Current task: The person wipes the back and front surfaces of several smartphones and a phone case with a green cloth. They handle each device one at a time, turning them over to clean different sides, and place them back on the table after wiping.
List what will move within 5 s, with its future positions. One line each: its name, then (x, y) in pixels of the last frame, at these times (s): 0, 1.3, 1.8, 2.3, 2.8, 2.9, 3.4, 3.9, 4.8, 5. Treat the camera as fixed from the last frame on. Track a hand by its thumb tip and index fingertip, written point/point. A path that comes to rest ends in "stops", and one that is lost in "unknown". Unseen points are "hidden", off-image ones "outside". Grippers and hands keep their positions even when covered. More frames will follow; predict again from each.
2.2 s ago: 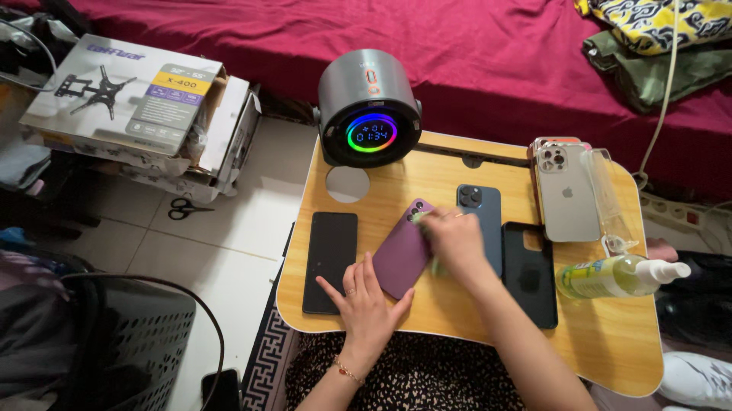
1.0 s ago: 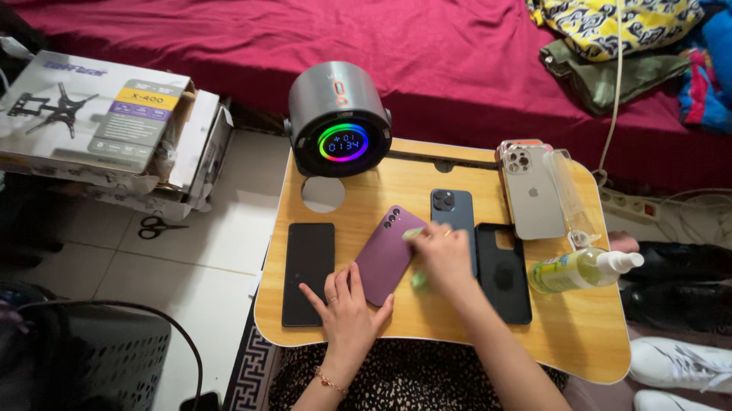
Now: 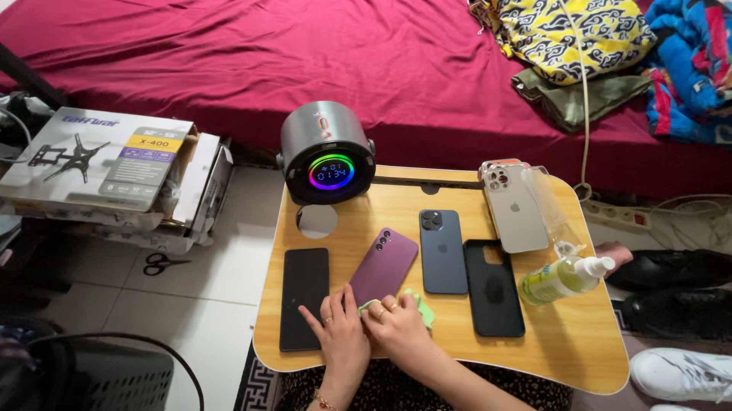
purple smartphone: (382, 272) (420, 280) (412, 276) (426, 282) (413, 272) (416, 276) (413, 268) (423, 276) stops
green cloth: (416, 307) (421, 286) (413, 289) (435, 226) (400, 279) (404, 252) (452, 310) (417, 233) (429, 244) (438, 295)
left hand: (363, 315)/(344, 283) (399, 275)/(430, 286) (399, 275)/(419, 281) (404, 283)/(438, 281) (389, 261)/(422, 267) (391, 264)/(415, 258) (388, 263)/(424, 262) (395, 266)/(412, 255) (394, 271)/(403, 257) (394, 271)/(402, 257)
right hand: (374, 318)/(370, 311) (424, 311)/(410, 296) (416, 319)/(405, 299) (444, 236)/(435, 223) (412, 299)/(398, 287) (418, 269)/(402, 259) (405, 325)/(396, 310) (425, 238)/(417, 234) (439, 256)/(428, 249) (447, 316)/(434, 299)

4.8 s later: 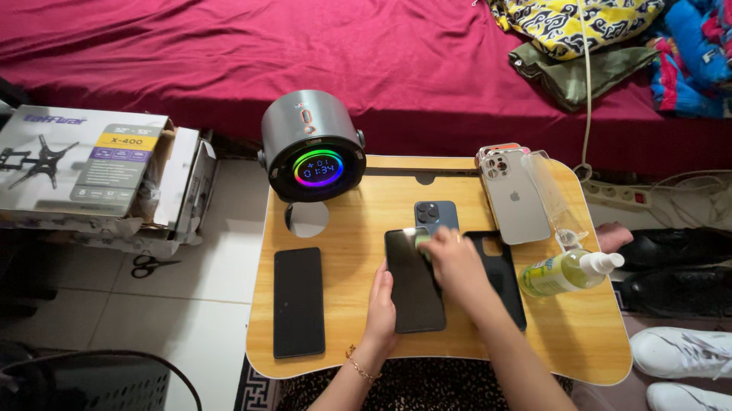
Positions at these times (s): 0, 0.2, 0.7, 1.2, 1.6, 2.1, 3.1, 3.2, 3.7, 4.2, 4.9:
green cloth: (422, 242) (434, 297) (406, 238) (410, 314) (430, 262) (405, 304) (427, 233) (434, 236) (448, 281) (431, 293) (434, 303)
left hand: (387, 271)/(395, 255) (387, 271)/(394, 255) (390, 276)/(398, 259) (376, 280)/(392, 260) (392, 277)/(403, 262) (378, 279)/(389, 261) (396, 278)/(406, 265) (397, 279)/(405, 263) (384, 278)/(402, 263) (384, 277)/(397, 265) (392, 272)/(403, 259)
right hand: (434, 254)/(422, 247) (443, 318)/(430, 302) (416, 252)/(404, 245) (417, 339)/(403, 321) (439, 280)/(426, 269) (408, 330)/(395, 311) (432, 249)/(422, 236) (438, 254)/(429, 239) (412, 306)/(400, 288) (435, 317)/(423, 297) (450, 320)/(433, 309)

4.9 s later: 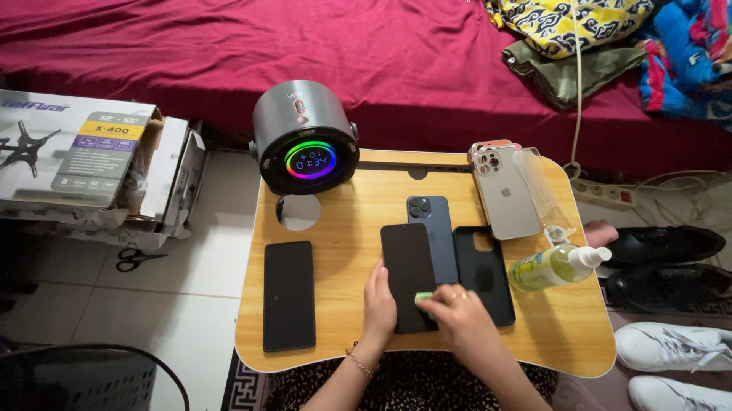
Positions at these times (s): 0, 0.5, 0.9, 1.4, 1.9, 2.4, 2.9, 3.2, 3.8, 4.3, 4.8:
purple smartphone: (409, 277) (414, 284) (415, 283) (414, 285) (412, 280) (414, 281) (408, 276) (401, 276) (366, 251) stops
green cloth: (423, 298) (423, 230) (422, 296) (410, 244) (441, 298) (397, 234) (399, 303) (434, 336) (475, 340) (471, 339) (417, 286)
left hand: (381, 268)/(393, 255) (385, 270)/(402, 259) (385, 271)/(394, 260) (386, 272)/(401, 260) (374, 269)/(398, 260) (379, 265)/(402, 265) (371, 266)/(394, 258) (383, 264)/(391, 251) (363, 247)/(354, 225) (388, 253)/(375, 222) (388, 283)/(351, 247)
right hand: (438, 315)/(422, 304) (431, 239)/(420, 232) (437, 318)/(417, 304) (422, 254)/(409, 249) (412, 334)/(395, 323) (409, 243)/(397, 239) (412, 329)/(394, 317) (450, 350)/(433, 338) (476, 327)/(464, 314) (469, 330)/(459, 318) (424, 294)/(416, 282)

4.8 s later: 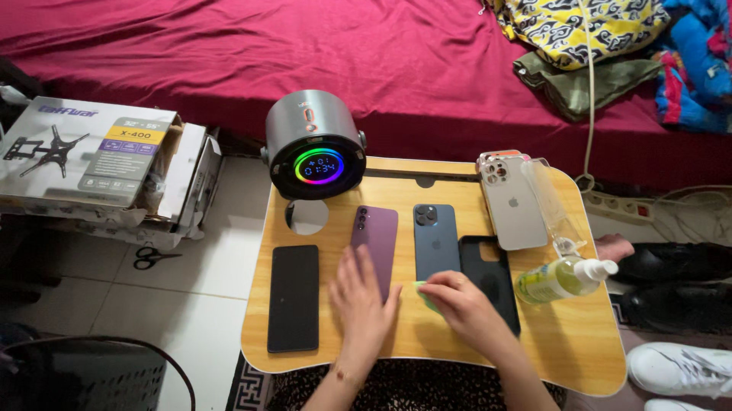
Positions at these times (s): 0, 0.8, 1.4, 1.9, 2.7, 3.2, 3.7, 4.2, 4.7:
purple smartphone: (373, 253) (371, 247) (372, 247) (376, 250) (388, 245) stops
green cloth: (424, 292) (381, 236) (386, 218) (421, 254) (508, 334) (494, 308) (489, 295) (482, 292) (475, 289)
left hand: (396, 288)/(359, 252) (391, 292)/(351, 264) (394, 293)/(355, 271) (394, 296)/(355, 274) (436, 312)/(405, 280) (473, 344)/(480, 326) stops
right hand: (431, 300)/(423, 288) (391, 254)/(379, 244) (391, 234)/(385, 230) (365, 240)/(358, 235) (519, 308)/(511, 297) (501, 328)/(492, 307) (496, 317)/(486, 300) (484, 273)/(477, 264) (478, 294)/(481, 280)

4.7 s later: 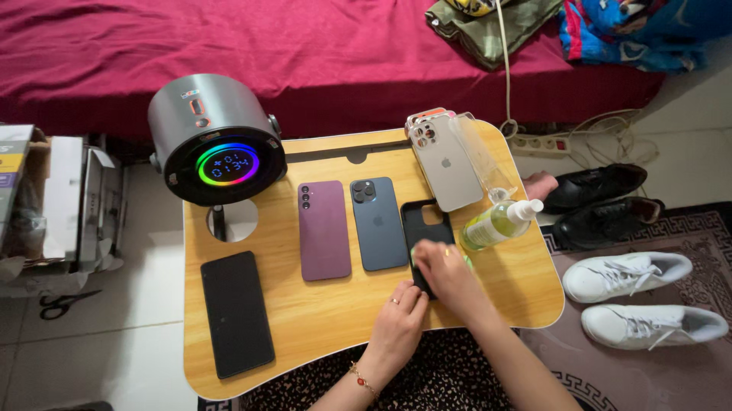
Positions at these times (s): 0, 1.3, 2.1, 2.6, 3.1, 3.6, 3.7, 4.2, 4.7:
green cloth: (415, 258) (437, 276) (432, 286) (428, 265) (421, 289) (380, 257) (379, 252) (382, 254) (439, 264)
black phone case: (430, 244) (421, 250) (424, 249) (421, 259) (384, 289) (388, 301) (391, 301) (394, 302) (399, 310)
left hand: (418, 313)/(424, 294) (426, 307)/(417, 302) (425, 306)/(417, 301) (418, 308)/(406, 296) (355, 271)/(398, 263) (354, 278)/(403, 276) (359, 280)/(404, 278) (364, 282)/(405, 278) (358, 281)/(411, 278)
right hand: (418, 263)/(419, 248) (438, 282)/(445, 282) (437, 296)/(439, 291) (428, 256)/(432, 252) (418, 271)/(425, 265) (388, 266)/(379, 251) (389, 262)/(379, 247) (389, 258)/(384, 249) (376, 280)/(376, 272)

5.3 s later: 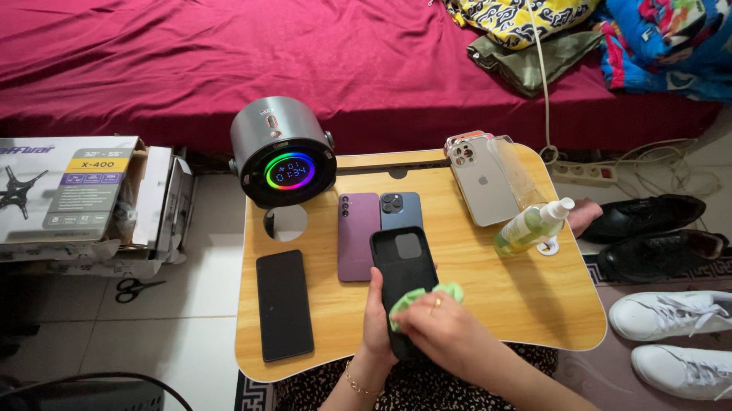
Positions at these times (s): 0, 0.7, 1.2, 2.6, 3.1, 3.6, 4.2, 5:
green cloth: (419, 301) (397, 247) (413, 316) (479, 319) (414, 306) (446, 293) (425, 287) (425, 289)
black phone case: (407, 290) (429, 301) (402, 279) (423, 285) (406, 300) (417, 315) stops
left hand: (372, 269)/(426, 266) (391, 270)/(439, 268) (368, 261)/(421, 258) (401, 270)/(413, 255) (406, 280)/(420, 261) (402, 306)/(434, 283) (397, 315)/(398, 273) (382, 309)/(386, 267)
right hand: (407, 334)/(402, 325) (403, 249)/(403, 246) (409, 343)/(408, 335) (494, 323)/(505, 320) (414, 329)/(407, 314) (455, 275)/(454, 260) (429, 287)/(429, 275) (428, 288)/(426, 273)

